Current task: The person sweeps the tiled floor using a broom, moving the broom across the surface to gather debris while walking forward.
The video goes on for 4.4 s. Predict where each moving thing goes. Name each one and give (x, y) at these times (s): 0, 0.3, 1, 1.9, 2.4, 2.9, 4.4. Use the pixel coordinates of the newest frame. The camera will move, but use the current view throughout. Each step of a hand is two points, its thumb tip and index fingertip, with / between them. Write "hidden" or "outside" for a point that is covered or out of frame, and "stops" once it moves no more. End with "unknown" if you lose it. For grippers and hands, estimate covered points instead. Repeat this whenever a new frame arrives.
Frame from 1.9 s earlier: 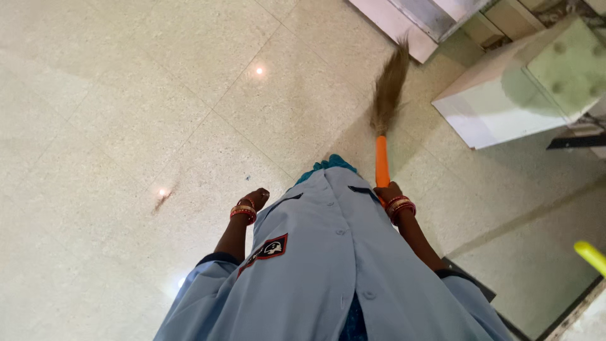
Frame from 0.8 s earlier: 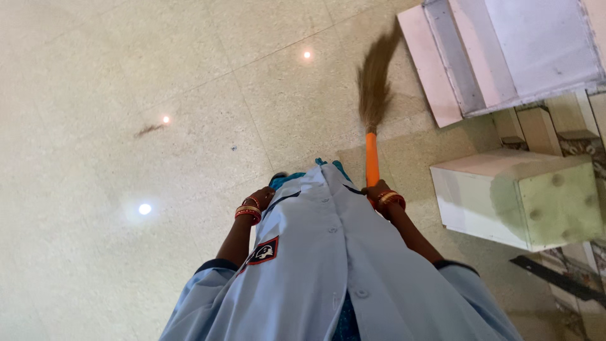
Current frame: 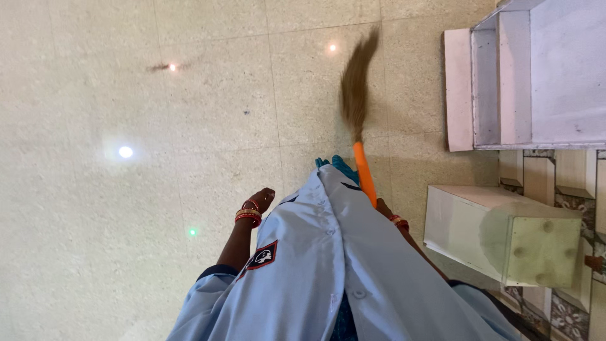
grass broom with orange handle: (358, 136) (337, 128) (342, 180) (301, 207) (366, 144) (334, 151) (281, 175)
left hand: (276, 192)/(275, 190) (268, 211)/(267, 208) (265, 227)/(266, 226) (297, 215)/(297, 215) (306, 234)/(306, 232) (307, 219)/(305, 215) (282, 209)/(282, 207)
right hand: (364, 205)/(368, 201) (359, 197)/(362, 194) (371, 245)/(374, 236) (405, 213)/(394, 197) (432, 193)/(434, 176) (406, 206)/(400, 184) (367, 181)/(360, 170)

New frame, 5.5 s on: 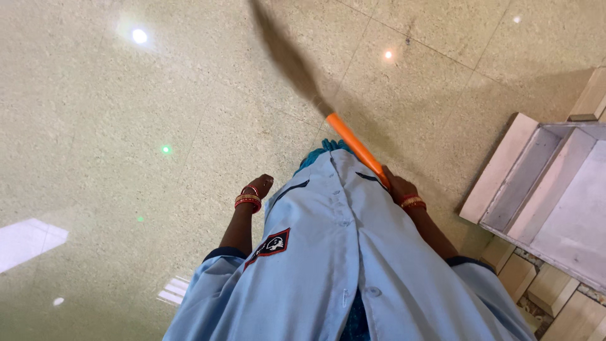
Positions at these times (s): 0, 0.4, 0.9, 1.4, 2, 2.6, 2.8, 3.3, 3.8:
grass broom with orange handle: (324, 108) (306, 122) (393, 70) (349, 76) (328, 76) (411, 27) (422, 42) (349, 16) (236, 50)
left hand: (274, 178)/(273, 177) (276, 187)/(275, 186) (284, 153)/(283, 151) (295, 151)/(292, 151) (293, 152)/(291, 151) (280, 139)/(279, 138) (275, 143)/(275, 143) (270, 154)/(268, 154) (256, 150)/(256, 150)
right hand: (385, 182)/(384, 163) (377, 163)/(376, 146) (402, 146)/(410, 145) (409, 152)/(411, 131) (400, 123)/(403, 105) (396, 117)/(400, 120) (389, 104)/(392, 112) (360, 97)/(372, 85) (328, 100)/(316, 73)

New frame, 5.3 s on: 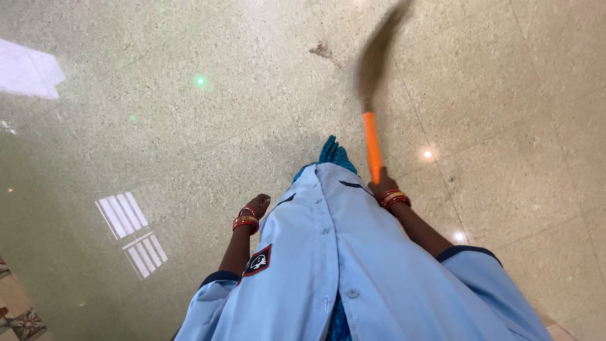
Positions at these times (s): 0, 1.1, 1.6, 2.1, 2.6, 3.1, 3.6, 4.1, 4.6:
grass broom with orange handle: (367, 106) (288, 123) (373, 83) (287, 150) (347, 111) (301, 100) (253, 140) (317, 75) (259, 83)
left hand: (272, 197)/(271, 196) (280, 202)/(279, 199) (276, 202)/(276, 200) (273, 189)/(272, 187) (256, 180)/(256, 178) (258, 185)/(258, 183) (247, 192)/(248, 190) (229, 179)/(230, 179) (226, 181)/(227, 181)
right hand: (370, 182)/(379, 169) (361, 154)/(355, 135) (377, 170)/(384, 164) (369, 179)/(369, 171) (389, 183)/(400, 175) (352, 182)/(359, 169) (325, 148)/(324, 137) (332, 145)/(343, 145) (325, 151)/(324, 132)

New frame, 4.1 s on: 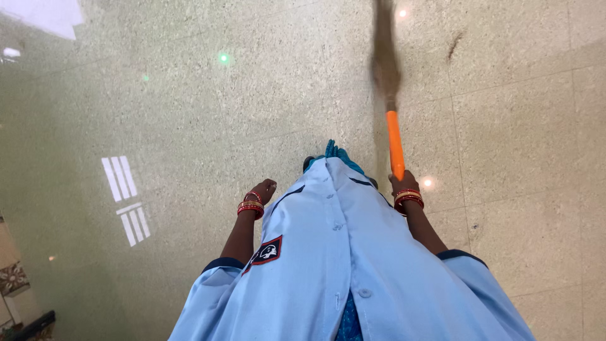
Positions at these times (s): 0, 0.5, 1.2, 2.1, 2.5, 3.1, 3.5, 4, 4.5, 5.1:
grass broom with orange handle: (391, 103) (330, 96) (357, 64) (268, 96) (296, 37) outside (243, 43) (278, 8) outside outside
left hand: (277, 184)/(275, 182) (272, 185)/(271, 184) (257, 167)/(256, 167) (254, 131)/(257, 127) (234, 125)/(235, 127) (222, 86)/(223, 87) (205, 91)/(207, 94) (197, 96)/(199, 100) (199, 64)/(202, 68) (211, 43)/(213, 47)
right hand: (389, 176)/(397, 177) (380, 179)/(382, 161) (380, 139)/(392, 134) (340, 109)/(342, 106) (350, 98)/(360, 90) (327, 91)/(339, 94) (312, 88)/(313, 84) (318, 80)/(332, 79) (315, 45)/(323, 57) (318, 27)/(329, 22)

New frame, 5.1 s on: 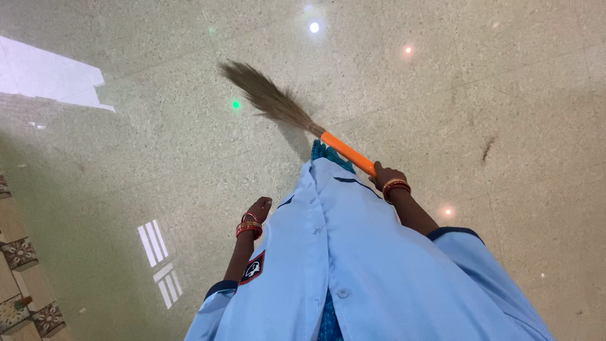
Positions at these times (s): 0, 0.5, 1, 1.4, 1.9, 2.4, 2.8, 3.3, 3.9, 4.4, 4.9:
grass broom with orange handle: (316, 130) (414, 105) (366, 105) (309, 106) (387, 88) (395, 58) (338, 63) (423, 72) (415, 95) (416, 131) (440, 63)
left hand: (274, 199)/(273, 196) (278, 180)/(277, 178) (277, 159)/(277, 159) (268, 128)/(267, 128) (251, 114)/(251, 114) (247, 101)/(248, 102) (252, 98)/(253, 100) (263, 74)/(262, 75) (298, 63)/(298, 63) (325, 48)/(324, 49) (315, 36)/(315, 39)
right hand: (371, 179)/(379, 170) (405, 171)/(412, 177) (380, 191)/(390, 184) (359, 154)/(368, 146) (368, 157)/(378, 166) (352, 134)/(366, 140) (348, 132)/(355, 133) (384, 130)/(391, 143) (363, 157)/(368, 168) (358, 171)/(361, 187) (370, 118)/(374, 131)

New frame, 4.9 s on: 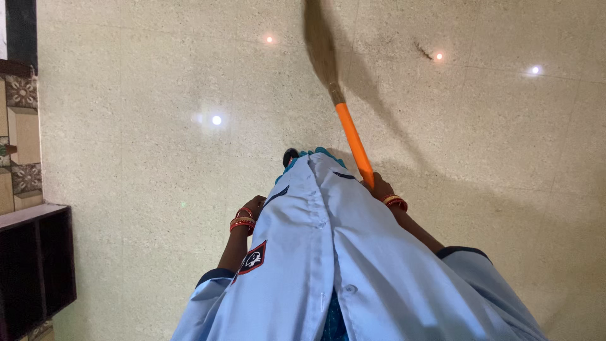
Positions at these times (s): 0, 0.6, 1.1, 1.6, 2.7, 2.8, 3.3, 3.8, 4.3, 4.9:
grass broom with orange handle: (337, 97) (339, 93) (358, 71) (285, 101) (333, 57) (332, 52) (393, 13) (300, 7) (278, 9) outside
left hand: (268, 199)/(269, 197) (244, 169)/(244, 166) (248, 173)/(247, 172) (259, 146)/(258, 144) (265, 136)/(264, 136) (262, 139)/(262, 140) (245, 107)/(245, 106) (229, 92)/(229, 94) (214, 99)/(215, 102) (219, 71)/(220, 74)
right hand: (359, 181)/(370, 177) (360, 164)/(372, 163) (352, 161)/(367, 159) (349, 138)/(353, 130) (371, 127)/(381, 115) (372, 122)/(382, 110) (364, 79)/(371, 85) (328, 99)/(343, 84) (327, 83)/(333, 70) (315, 21)/(320, 31)

